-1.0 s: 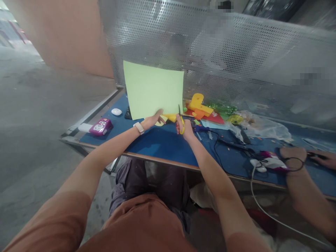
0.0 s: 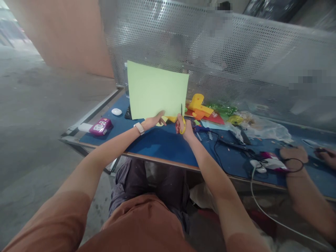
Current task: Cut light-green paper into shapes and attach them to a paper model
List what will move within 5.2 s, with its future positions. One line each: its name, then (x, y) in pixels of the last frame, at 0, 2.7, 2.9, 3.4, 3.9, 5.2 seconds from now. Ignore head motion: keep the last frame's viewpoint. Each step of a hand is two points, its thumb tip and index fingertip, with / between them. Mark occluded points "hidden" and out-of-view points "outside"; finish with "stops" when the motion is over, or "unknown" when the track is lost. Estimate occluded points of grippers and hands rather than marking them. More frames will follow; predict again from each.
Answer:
light-green paper sheet: (157, 92) (162, 86) (162, 87) (163, 85) stops
left hand: (164, 110)/(164, 126) (162, 104)/(163, 111) (162, 105)/(162, 110) (161, 103)/(162, 106) stops

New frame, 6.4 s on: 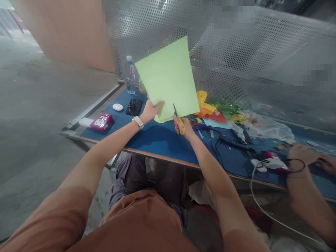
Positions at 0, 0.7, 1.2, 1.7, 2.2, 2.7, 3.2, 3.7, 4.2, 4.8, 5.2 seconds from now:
light-green paper sheet: (169, 80) (177, 85) (182, 99) (168, 96) (162, 85) (169, 83) (168, 81) (163, 80) (170, 85) (170, 85) (173, 84)
left hand: (165, 101)/(163, 101) (162, 101)/(161, 101) (164, 107)/(164, 105) (159, 100)/(158, 102) (159, 99)/(160, 100) (159, 98)/(159, 100) (161, 97)/(161, 100) (160, 96)/(160, 98) (166, 100)/(165, 103) (166, 102)/(164, 103) (165, 105)/(163, 103)
right hand: (168, 113)/(177, 125) (166, 114)/(175, 125) (166, 116)/(175, 126) (166, 120)/(176, 130) (170, 114)/(177, 125) (170, 115)/(177, 125) (167, 118)/(175, 127) (167, 118)/(175, 128) (168, 114)/(174, 126) (166, 117)/(174, 125) (164, 118)/(174, 126)

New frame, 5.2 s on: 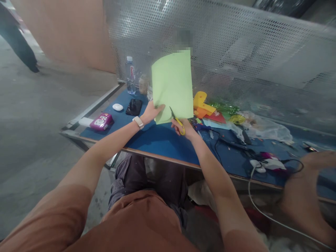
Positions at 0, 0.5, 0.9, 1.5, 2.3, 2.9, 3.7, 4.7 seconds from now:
light-green paper sheet: (173, 85) (176, 87) (174, 89) (177, 90) (176, 89) (184, 90) (189, 91) (194, 98)

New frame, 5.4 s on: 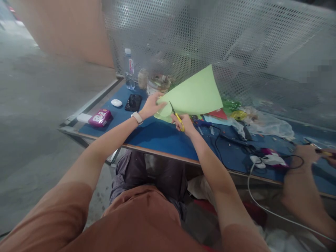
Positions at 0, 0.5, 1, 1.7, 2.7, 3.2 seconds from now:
light-green paper sheet: (195, 95) (196, 98) (195, 102) (197, 103) (197, 106) (197, 107)
left hand: (167, 104)/(165, 98) (168, 104)/(165, 99) (167, 104)/(163, 105) (168, 105)/(163, 108) stops

